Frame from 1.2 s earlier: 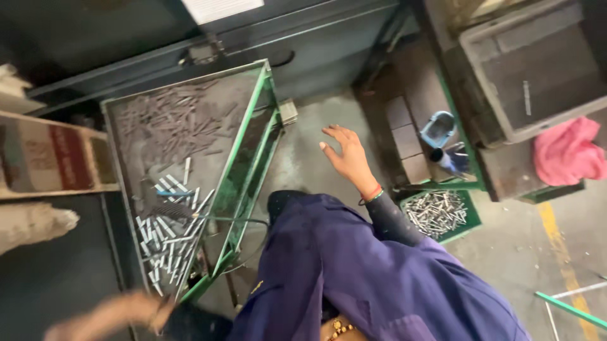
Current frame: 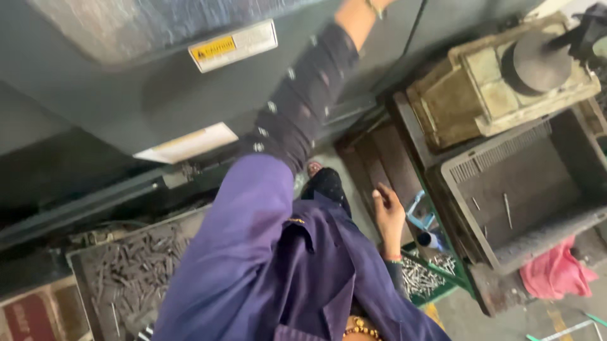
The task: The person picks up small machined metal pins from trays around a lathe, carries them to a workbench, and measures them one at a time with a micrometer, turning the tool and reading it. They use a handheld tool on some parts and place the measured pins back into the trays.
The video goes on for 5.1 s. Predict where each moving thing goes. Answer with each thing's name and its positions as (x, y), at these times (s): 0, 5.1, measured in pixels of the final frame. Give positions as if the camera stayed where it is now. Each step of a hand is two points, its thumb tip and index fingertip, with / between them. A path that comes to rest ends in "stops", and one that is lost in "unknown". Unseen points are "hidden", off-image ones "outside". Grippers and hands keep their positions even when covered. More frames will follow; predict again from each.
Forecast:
dark grey sliding lathe door with window: (190, 52) (163, 67)
left hand: (372, 20)/(363, 20) outside
right hand: (373, 188)/(378, 180) (431, 90)/(436, 73)

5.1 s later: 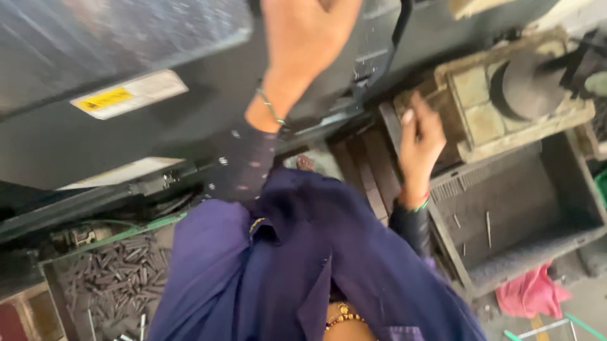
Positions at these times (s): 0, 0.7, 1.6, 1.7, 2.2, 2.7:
dark grey sliding lathe door with window: (128, 76) (186, 70) (174, 39) stops
left hand: outside/(326, 9) outside outside outside outside outside
right hand: (410, 114)/(416, 97) (333, 129)/(332, 115) (223, 235)/(194, 199) (212, 261)/(182, 228) outside outside

